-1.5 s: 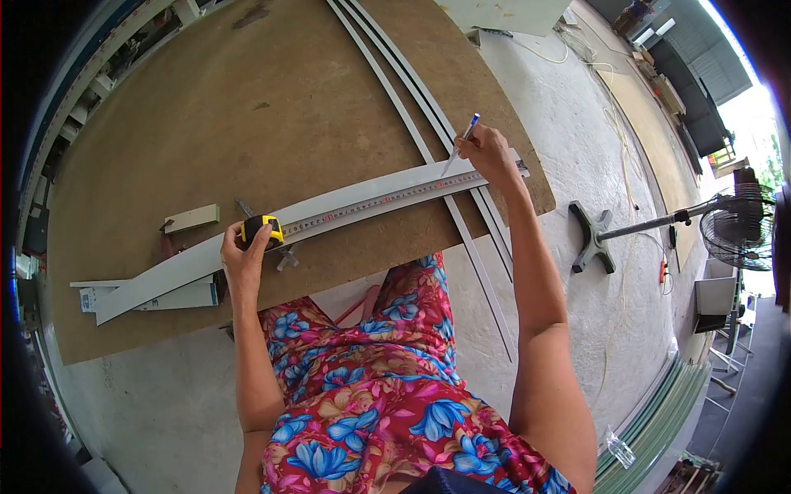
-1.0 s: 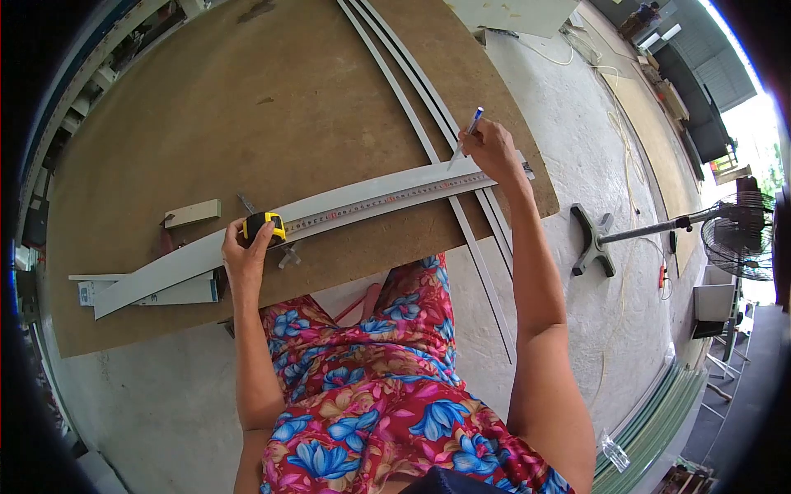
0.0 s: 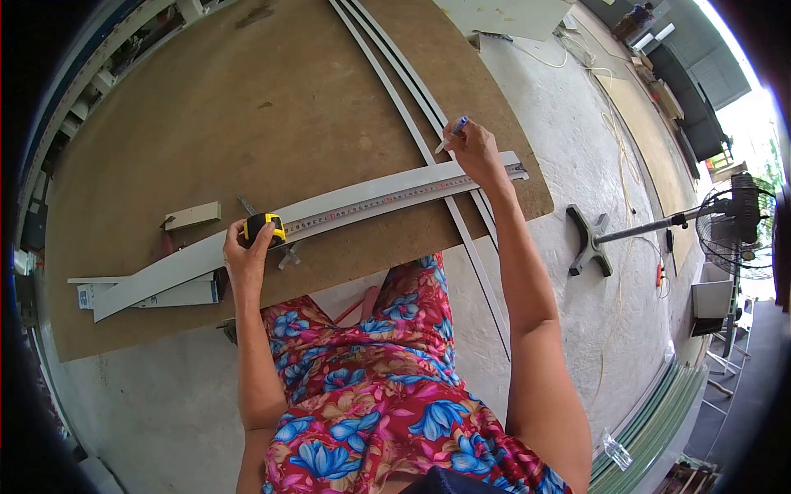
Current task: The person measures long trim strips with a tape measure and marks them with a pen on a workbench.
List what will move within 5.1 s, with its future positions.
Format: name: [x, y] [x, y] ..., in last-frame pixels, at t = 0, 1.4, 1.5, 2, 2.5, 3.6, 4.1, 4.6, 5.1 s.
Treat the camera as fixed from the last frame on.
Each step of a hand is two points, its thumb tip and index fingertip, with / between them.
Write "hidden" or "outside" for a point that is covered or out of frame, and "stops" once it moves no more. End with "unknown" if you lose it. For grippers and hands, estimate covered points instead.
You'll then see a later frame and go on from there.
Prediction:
yellow and black tape measure: [263, 230] [262, 229] [263, 230] [263, 229] [261, 231] [150, 271] [154, 259] stops
blue and white pen: [452, 133] [483, 175] [482, 178] [541, 164] [532, 165] [554, 159] [561, 167] [587, 137] [261, 137]
left hand: [269, 224]/[254, 226] [268, 224]/[253, 226] [270, 225]/[254, 226] [270, 224]/[255, 225] [271, 226]/[253, 229] [142, 266]/[144, 265] [147, 254]/[147, 253] stops
right hand: [452, 136]/[455, 139] [473, 177]/[474, 183] [473, 177]/[472, 185] [532, 165]/[535, 174] [523, 161]/[528, 177] [544, 156]/[546, 171] [552, 163]/[554, 179] [577, 134]/[575, 133] [262, 108]/[261, 125]

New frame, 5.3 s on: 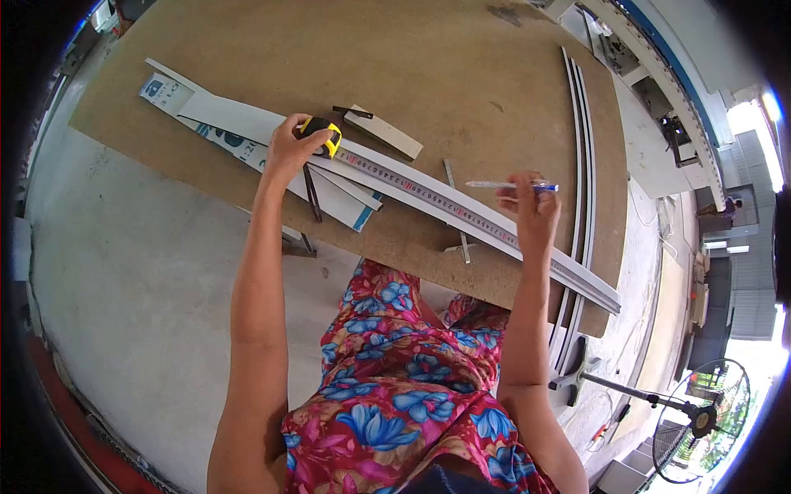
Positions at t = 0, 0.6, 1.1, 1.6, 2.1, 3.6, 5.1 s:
yellow and black tape measure: [321, 136] [321, 138] [321, 138] [322, 139] [319, 138] [325, 140] [342, 143]
blue and white pen: [512, 185] [503, 197] [495, 190] [495, 176] [389, 134] [621, 304] [604, 311]
wide white trim strip: [446, 199] [446, 199] [446, 199] [446, 199] [446, 199] [439, 212] [422, 189]
left hand: [330, 131]/[313, 125] [329, 130]/[313, 127] [329, 130]/[313, 127] [328, 132]/[312, 126] [327, 130]/[311, 127] [328, 128]/[319, 121] [345, 156]/[342, 124]
right hand: [523, 176]/[511, 179] [506, 188]/[497, 194] [501, 177]/[494, 186] [501, 169]/[493, 169] [392, 129]/[389, 133] [615, 297]/[611, 300] [603, 300]/[597, 306]

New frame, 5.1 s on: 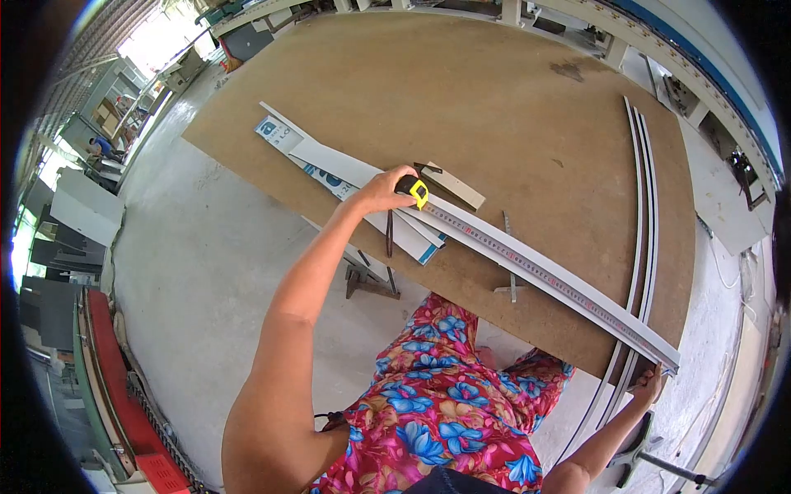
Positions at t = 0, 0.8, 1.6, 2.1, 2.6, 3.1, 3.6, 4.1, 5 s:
yellow and black tape measure: [413, 190] [379, 177] [335, 150] [320, 150] [311, 133] [318, 144] [287, 134] [290, 153] [310, 163]
blue and white pen: [661, 373] [668, 379] stops
wide white trim strip: [507, 249] [509, 250] [507, 257] [503, 264] [494, 258] [497, 268] [503, 267] [504, 266] [506, 273]
left hand: [414, 200]/[414, 176] [381, 184]/[380, 166] [337, 155]/[335, 141] [322, 148]/[320, 142] [314, 124]/[310, 125] [320, 141]/[318, 134] [288, 122]/[285, 122] [293, 138]/[292, 142] [312, 148]/[307, 156]
right hand: [662, 361]/[655, 368] [668, 368]/[659, 367] [675, 369]/[669, 372] stops

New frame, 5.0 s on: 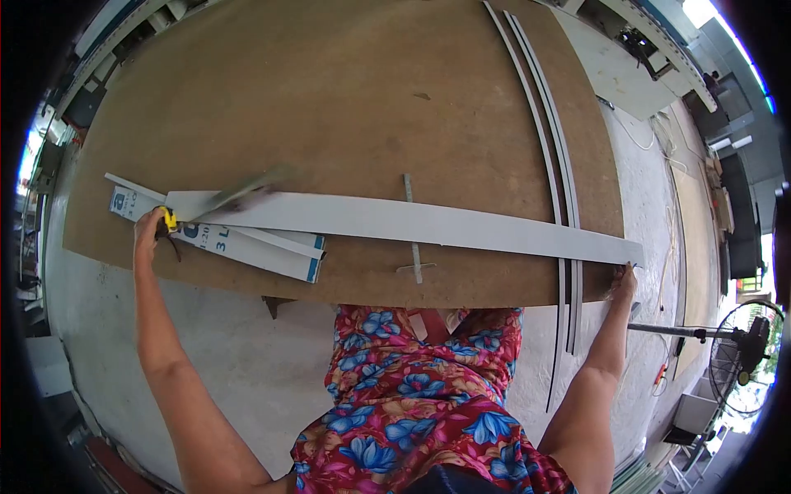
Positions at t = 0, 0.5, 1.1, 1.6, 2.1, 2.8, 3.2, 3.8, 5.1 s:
yellow and black tape measure: [166, 220] [192, 250] [196, 250] [210, 240] [347, 118] [352, 125] stops
blue and white pen: [632, 267] [635, 265] [641, 263] [632, 261] [620, 258] [574, 270] [543, 253] [578, 284] [606, 289]
wide white trim strip: [410, 222] [398, 202] [388, 195] [364, 193] [382, 204] [377, 209] [340, 218] [398, 235] [528, 114]
left hand: [158, 206]/[160, 215] [164, 227]/[163, 219] [194, 244]/[177, 243] [222, 243]/[190, 236] [358, 132]/[329, 109] [281, 197]/[260, 167] [307, 237]/[288, 195] [322, 254]/[287, 207] [364, 179]/[356, 120]
right hand: [628, 260]/[621, 262] [646, 264]/[637, 259] [640, 261]/[636, 252] [622, 245]/[617, 237] [613, 257]/[610, 250] [567, 268]/[564, 265] [534, 255]/[534, 253] [570, 282]/[574, 275] [583, 298]/[609, 283]

